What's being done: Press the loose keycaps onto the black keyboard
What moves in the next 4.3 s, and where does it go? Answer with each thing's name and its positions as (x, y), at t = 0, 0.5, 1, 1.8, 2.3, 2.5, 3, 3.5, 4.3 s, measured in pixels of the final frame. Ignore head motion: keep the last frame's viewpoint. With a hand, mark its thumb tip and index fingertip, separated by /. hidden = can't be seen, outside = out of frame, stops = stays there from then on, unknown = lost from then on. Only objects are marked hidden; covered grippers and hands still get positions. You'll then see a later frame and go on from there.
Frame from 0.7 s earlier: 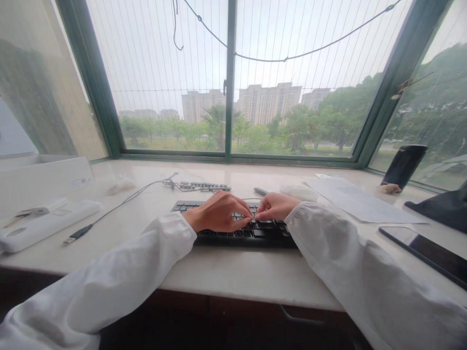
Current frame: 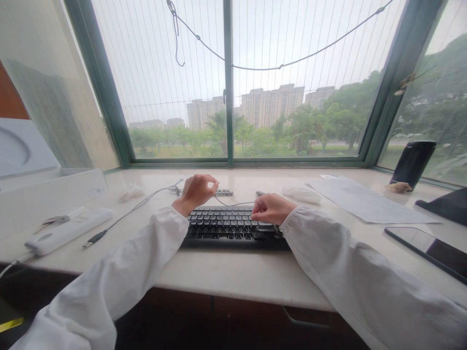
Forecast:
black keycap: hidden hidden (226, 192) (239, 197) (240, 209) (240, 211) (248, 219) (251, 225) (251, 229)
left hand: (217, 183)/(218, 185) (220, 178)/(219, 181) (229, 191)/(228, 191) (243, 201)/(240, 193) (244, 217)/(239, 208) (245, 220)/(240, 210) (252, 228)/(247, 218) (254, 229)/(249, 225) (244, 229)/(251, 230)
right hand: (254, 219)/(255, 221) (257, 201)/(257, 202) (261, 201)/(260, 201) (254, 206)/(257, 206) (244, 212)/(250, 216) (243, 213)/(250, 218) (247, 221)/(253, 223) (251, 227)/(254, 226) (255, 230)/(258, 228)

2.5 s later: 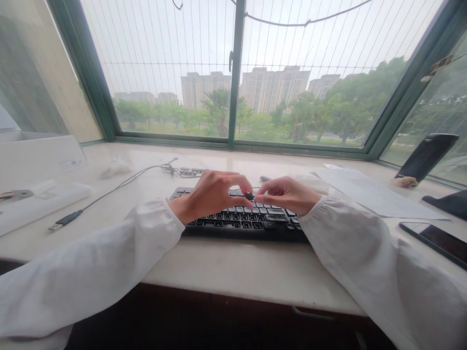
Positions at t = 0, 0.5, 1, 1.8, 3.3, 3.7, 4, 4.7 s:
black keycap: (249, 196) (257, 207) (260, 213) (260, 217) stops
left hand: (255, 207)/(249, 195) (262, 217)/(255, 205) (265, 218)/(257, 212) (253, 218)/(259, 218) (252, 216)/(257, 217) (252, 218)/(260, 218) (253, 219)/(260, 221) (254, 220)/(258, 222)
right hand: (254, 199)/(258, 204) (258, 209)/(261, 210) (262, 216)/(261, 214) (264, 219)/(266, 216) (264, 216)/(264, 215) (265, 217)/(264, 217) (265, 216)/(265, 217) (261, 213)/(263, 213)

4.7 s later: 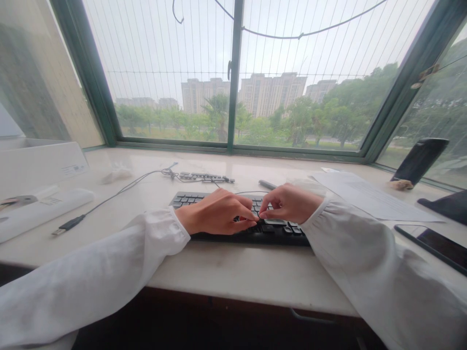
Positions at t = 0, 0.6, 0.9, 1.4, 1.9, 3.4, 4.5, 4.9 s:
black keycap: hidden hidden hidden hidden hidden hidden (228, 165) (244, 189)
left hand: (253, 223)/(257, 226) (251, 224)/(249, 232) (249, 224)/(248, 233) (250, 222)/(253, 231) (231, 176)/(232, 179) (228, 179)/(225, 182) (232, 168)/(230, 167) (247, 194)/(247, 189)
right hand: (260, 217)/(262, 217) (259, 218)/(265, 219) (259, 218)/(265, 219) (259, 219)/(265, 221) (259, 210)/(264, 211) (263, 198)/(264, 198) stops

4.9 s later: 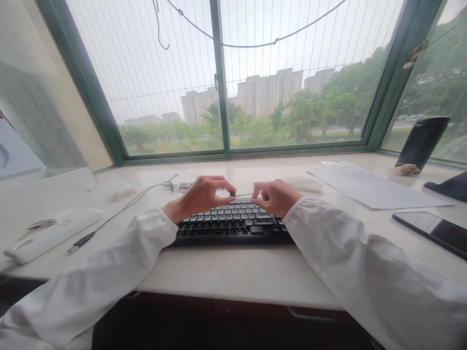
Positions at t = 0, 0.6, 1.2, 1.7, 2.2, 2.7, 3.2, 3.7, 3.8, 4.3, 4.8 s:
black keycap: (233, 193) (236, 206) (242, 218) (243, 218) (242, 220) (242, 221) stops
left hand: (235, 199)/(236, 193) (237, 212)/(237, 207) (242, 225)/(242, 219) (240, 223)/(245, 224) (238, 222)/(243, 223) (238, 223)/(240, 224) (234, 224)/(237, 227) (233, 225)/(237, 230) (233, 225)/(236, 230) (233, 226)/(240, 230) (234, 227)/(239, 233)
right hand: (253, 201)/(256, 201) (238, 209)/(248, 211) (243, 216)/(252, 216) (244, 217)/(251, 217) (245, 222)/(246, 217) (244, 224)/(247, 219) stops

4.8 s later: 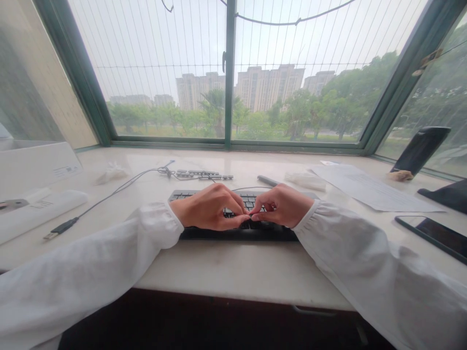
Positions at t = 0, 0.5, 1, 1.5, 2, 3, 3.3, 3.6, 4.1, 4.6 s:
black keycap: hidden hidden hidden hidden hidden hidden (216, 168) (234, 155) (241, 199) (247, 214)
left hand: (245, 221)/(248, 228) (246, 221)/(246, 229) (244, 224)/(246, 231) (245, 220)/(249, 226) (221, 171)/(222, 177) (218, 173)/(216, 173) (220, 168)/(219, 169) (236, 158)/(234, 156) (242, 206)/(247, 196) (243, 219)/(244, 217)
right hand: (252, 218)/(254, 215) (253, 217)/(255, 218) (256, 218)/(256, 220) (257, 217)/(261, 223) (252, 210)/(248, 215) (255, 198)/(251, 198) (255, 197)/(251, 198) (256, 197)/(252, 198) (254, 200)/(254, 204) (253, 207)/(254, 210)

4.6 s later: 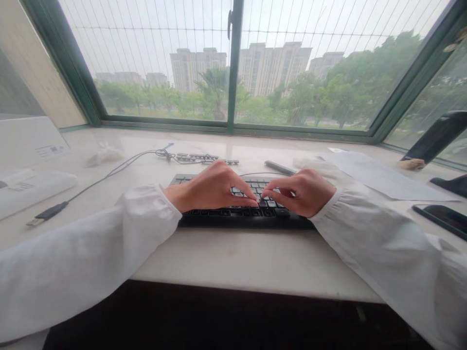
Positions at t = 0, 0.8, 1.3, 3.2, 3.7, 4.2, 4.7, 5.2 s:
black keycap: (259, 200) (256, 204) (256, 203) (251, 204) (251, 206) (253, 210) (253, 211) hidden
left hand: (256, 206)/(256, 204) (250, 206)/(257, 210) (250, 207)/(253, 213) (245, 202)/(245, 201) (246, 204)/(249, 207) (248, 209)/(235, 213) (247, 210)/(231, 214) unknown
right hand: (265, 193)/(264, 197) (265, 196)/(261, 200) (265, 200)/(253, 200) (255, 203)/(256, 199) (256, 205)/(256, 201) (264, 207)/(261, 211) (263, 209)/(260, 213) (272, 181)/(264, 183)

